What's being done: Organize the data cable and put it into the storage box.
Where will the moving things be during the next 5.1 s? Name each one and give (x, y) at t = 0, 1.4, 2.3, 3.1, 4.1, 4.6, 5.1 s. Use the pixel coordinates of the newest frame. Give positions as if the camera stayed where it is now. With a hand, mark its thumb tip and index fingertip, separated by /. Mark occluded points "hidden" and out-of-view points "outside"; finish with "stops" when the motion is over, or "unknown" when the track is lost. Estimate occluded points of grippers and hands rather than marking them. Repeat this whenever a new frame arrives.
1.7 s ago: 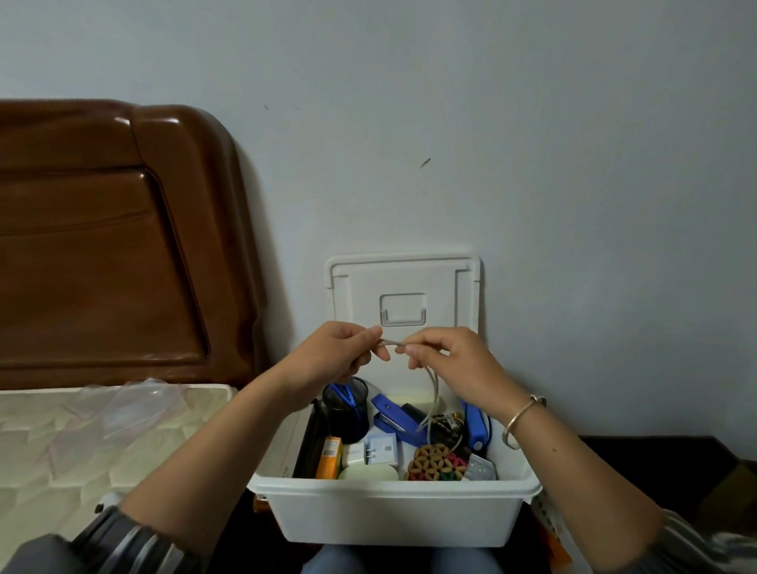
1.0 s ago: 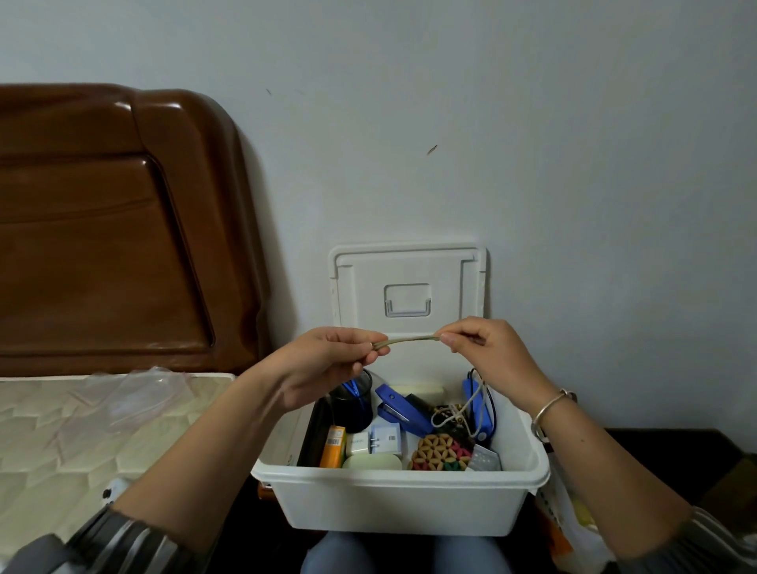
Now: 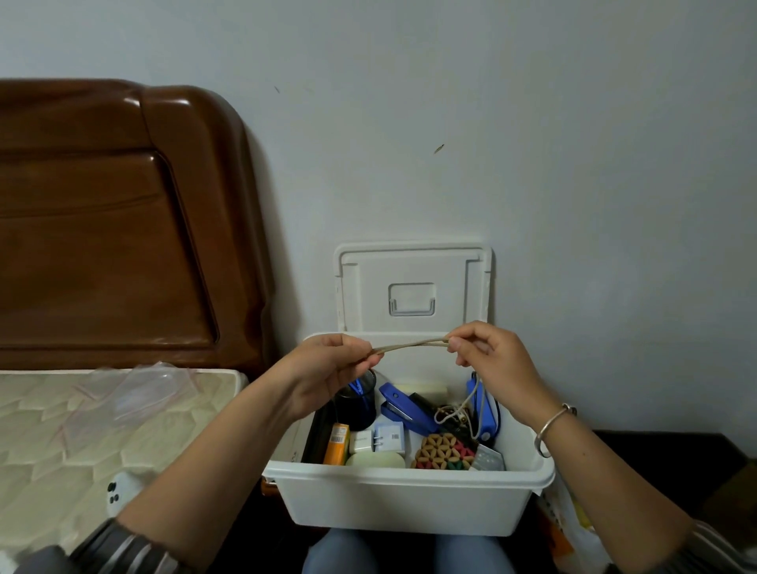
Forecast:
white data cable: (464, 400) (426, 306) (449, 390) (455, 372) (407, 374) (400, 375) (395, 375)
left hand: (369, 349)/(375, 350) (374, 344)/(381, 368) (406, 430)/(416, 445) (413, 383)/(420, 410) (403, 360)/(406, 388) (395, 390)/(396, 408) (386, 384)/(380, 395)
right hand: (452, 342)/(444, 340) (462, 316)/(452, 317) (505, 314)/(519, 324) (507, 325)/(523, 333) (417, 360)/(406, 365) (413, 368)/(398, 363) (376, 346)/(398, 368)

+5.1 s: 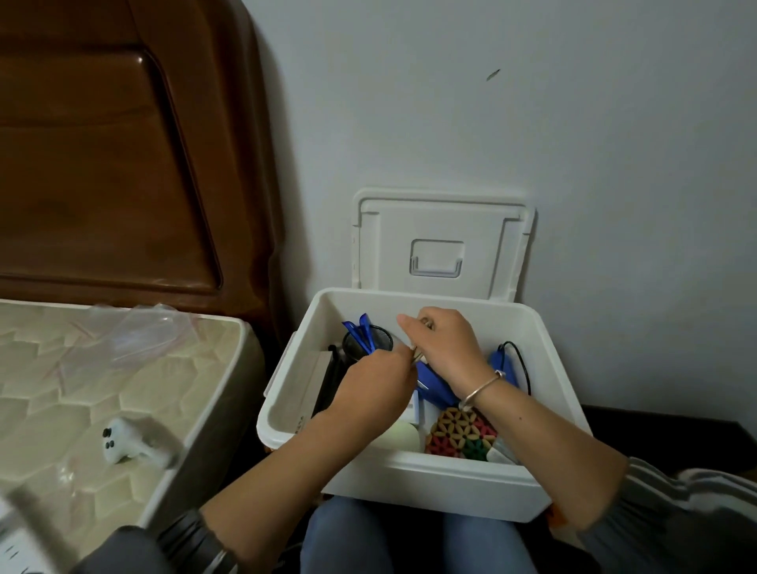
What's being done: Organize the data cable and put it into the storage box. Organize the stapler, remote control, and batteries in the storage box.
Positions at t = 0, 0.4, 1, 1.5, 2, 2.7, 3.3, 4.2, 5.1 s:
white data cable: (420, 346) (387, 334) (372, 349) stops
blue stapler: (434, 386) (434, 386) (434, 386) (434, 386) (434, 386) (438, 392) (431, 399) (449, 357) (472, 298)
left hand: (409, 355)/(401, 367) (331, 313)/(319, 292) (316, 321)/(311, 321) (316, 322)/(310, 322) (313, 325)/(308, 328) (448, 358)/(449, 339) (422, 374)/(445, 355) (456, 340)/(452, 337) (377, 393)/(394, 377)
right hand: (401, 311)/(426, 339) (400, 290)/(414, 305) (364, 319)/(377, 330) (359, 338)/(374, 334) (470, 307)/(475, 304) (527, 330)/(525, 301) (529, 329)/(527, 301) (527, 327)/(527, 309) (480, 307)/(479, 298)

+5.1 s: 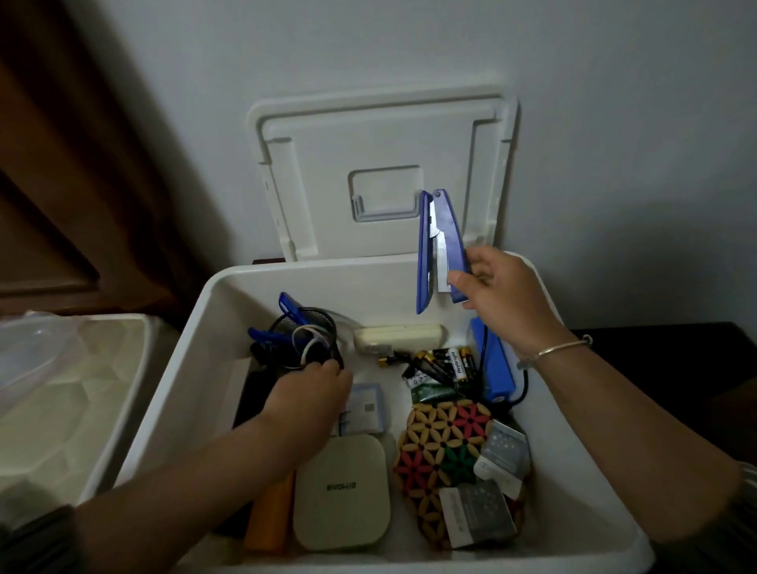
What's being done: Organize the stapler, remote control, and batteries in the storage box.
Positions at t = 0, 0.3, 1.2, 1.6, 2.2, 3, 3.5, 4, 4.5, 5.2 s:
blue stapler: (439, 250) (427, 256) (425, 251) (426, 247) (423, 245) (431, 232) (439, 232) (432, 241) (428, 248) (386, 369)
small blue-and-white box: (362, 409) (362, 409) (362, 409) (384, 406) (454, 465) stops
cream remote control: (399, 338) (399, 338) (399, 338) (399, 338) (408, 335) (408, 334) (478, 433) (483, 452) (480, 443) (484, 429)
left hand: (324, 402)/(347, 374) (323, 409)/(338, 389) (373, 459)/(367, 407) (386, 425)/(377, 379) (425, 364)/(418, 329) (381, 348)/(387, 340) (434, 480)/(448, 444) (468, 454)/(483, 406) (479, 462)/(485, 401) (212, 351)/(188, 323)
right hand: (451, 269)/(449, 254) (445, 274)/(441, 257) (443, 270)/(441, 249) (443, 267)/(442, 247) (440, 266)/(441, 249) (450, 255)/(452, 238) (453, 256)/(457, 240) (448, 262)/(450, 243) (447, 264)/(447, 249) (388, 365)/(419, 372)

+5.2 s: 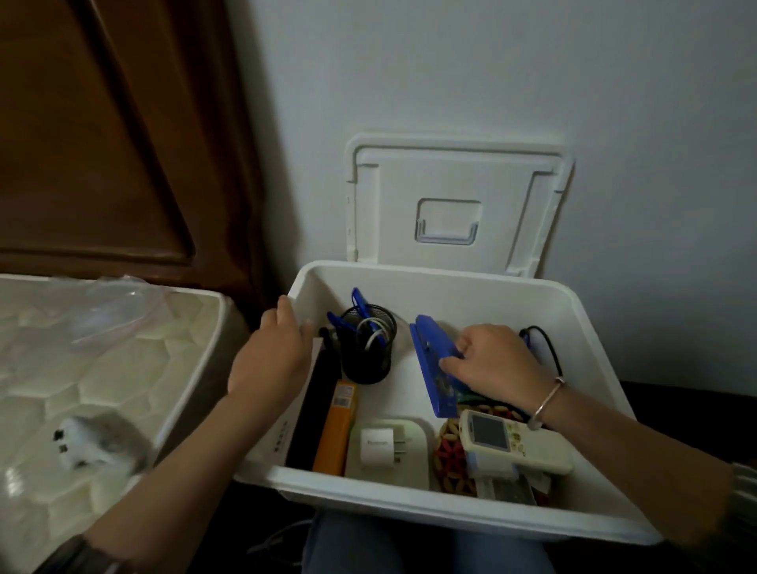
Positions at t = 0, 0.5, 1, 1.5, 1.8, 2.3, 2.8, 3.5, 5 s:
blue stapler: (438, 365) (397, 374) (393, 379) (398, 373) stops
cream remote control: (515, 443) (515, 443) (515, 443) (519, 442) (510, 445) (496, 368) (506, 282) (490, 288) (502, 284)
left hand: (305, 322)/(285, 297) (283, 320)/(284, 294) (283, 319)/(278, 287) (287, 323)/(277, 290) (287, 324)/(276, 289) (316, 319)/(319, 291) (463, 381)/(455, 338) (463, 379)/(464, 355) (456, 358)/(462, 356)
right hand: (445, 358)/(471, 367) (399, 361)/(412, 365) (387, 367)/(402, 380) (485, 445)/(476, 406) (496, 462)/(487, 421) (483, 374)/(487, 353) (498, 271)/(512, 270) (487, 277)/(502, 271) (492, 275)/(505, 273)

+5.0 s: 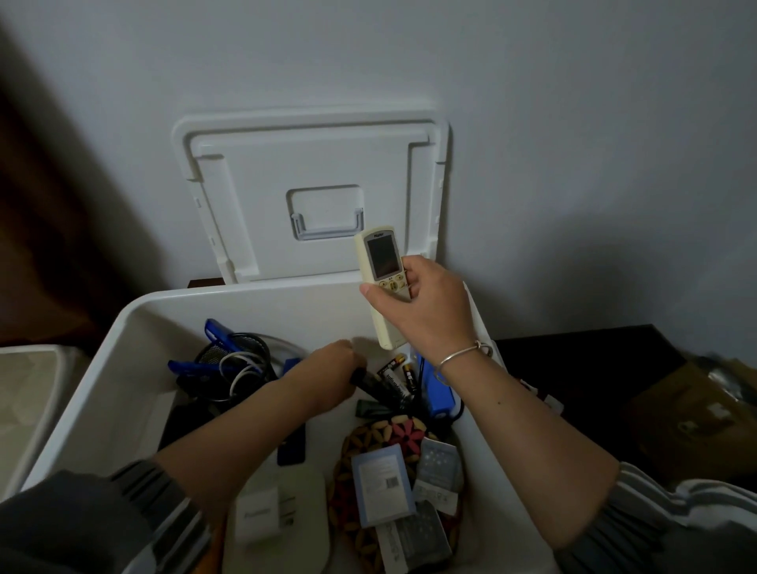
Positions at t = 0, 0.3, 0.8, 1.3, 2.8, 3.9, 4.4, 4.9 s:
cream remote control: (384, 285) (400, 269) (338, 346) (317, 394) (309, 399) stops
black comb: (377, 388) (348, 364) (187, 273) (182, 285) (391, 386) (422, 486) stops
small green tube: (376, 411) (376, 411) (376, 411) (376, 411) (376, 411) (376, 411) (357, 414) (340, 382)
black-and-gold battery: hidden hidden (212, 372) (222, 376) (258, 402) (251, 421) (247, 424) (250, 416)
left hand: (354, 375)/(363, 369) (294, 348)/(299, 352) (205, 345)/(211, 340) (200, 350)/(207, 342) (254, 380)/(270, 373) (262, 403)/(271, 388) (256, 401)/(267, 385) (248, 391)/(266, 382)
right hand: (363, 281)/(384, 274) (376, 268)/(401, 258) (310, 343)/(341, 342) (291, 382)/(323, 381) (383, 319)/(393, 318) (372, 402)/(384, 386) (369, 408)/(379, 390) (340, 367)/(353, 366)

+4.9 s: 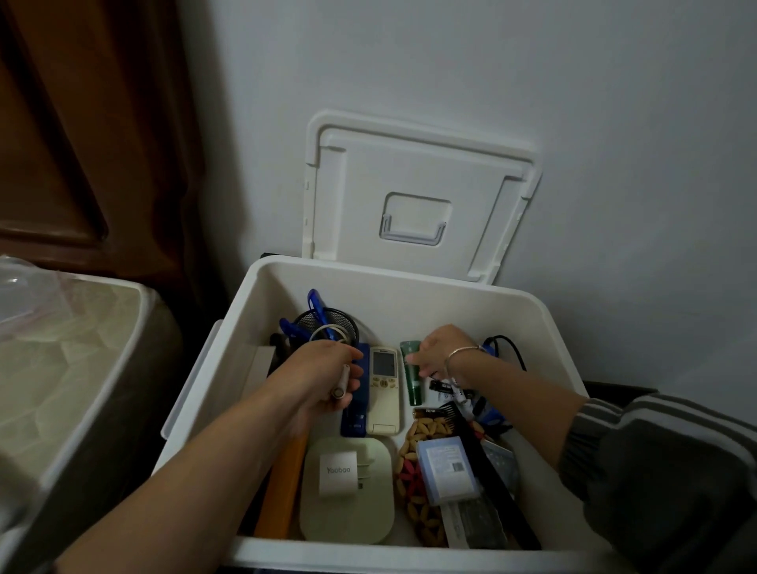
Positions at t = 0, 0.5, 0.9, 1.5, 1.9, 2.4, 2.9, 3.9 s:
small green tube: (412, 372) (410, 387) (410, 387) (410, 387) hidden hidden hidden hidden
black-and-gold battery: (341, 382) (345, 388) (364, 377) hidden hidden hidden hidden hidden
left hand: (352, 358)/(365, 354) (353, 368)/(368, 360) (377, 384)/(382, 370) (448, 354)/(441, 350) (449, 358)/(466, 347) (448, 379)/(454, 370) (423, 371)/(428, 364) (422, 365)/(430, 347)
right hand: (408, 358)/(416, 361) (406, 362)/(421, 364) (520, 317)/(539, 288) (528, 322)/(534, 310) (527, 324)/(534, 308) (511, 322)/(522, 305) stops

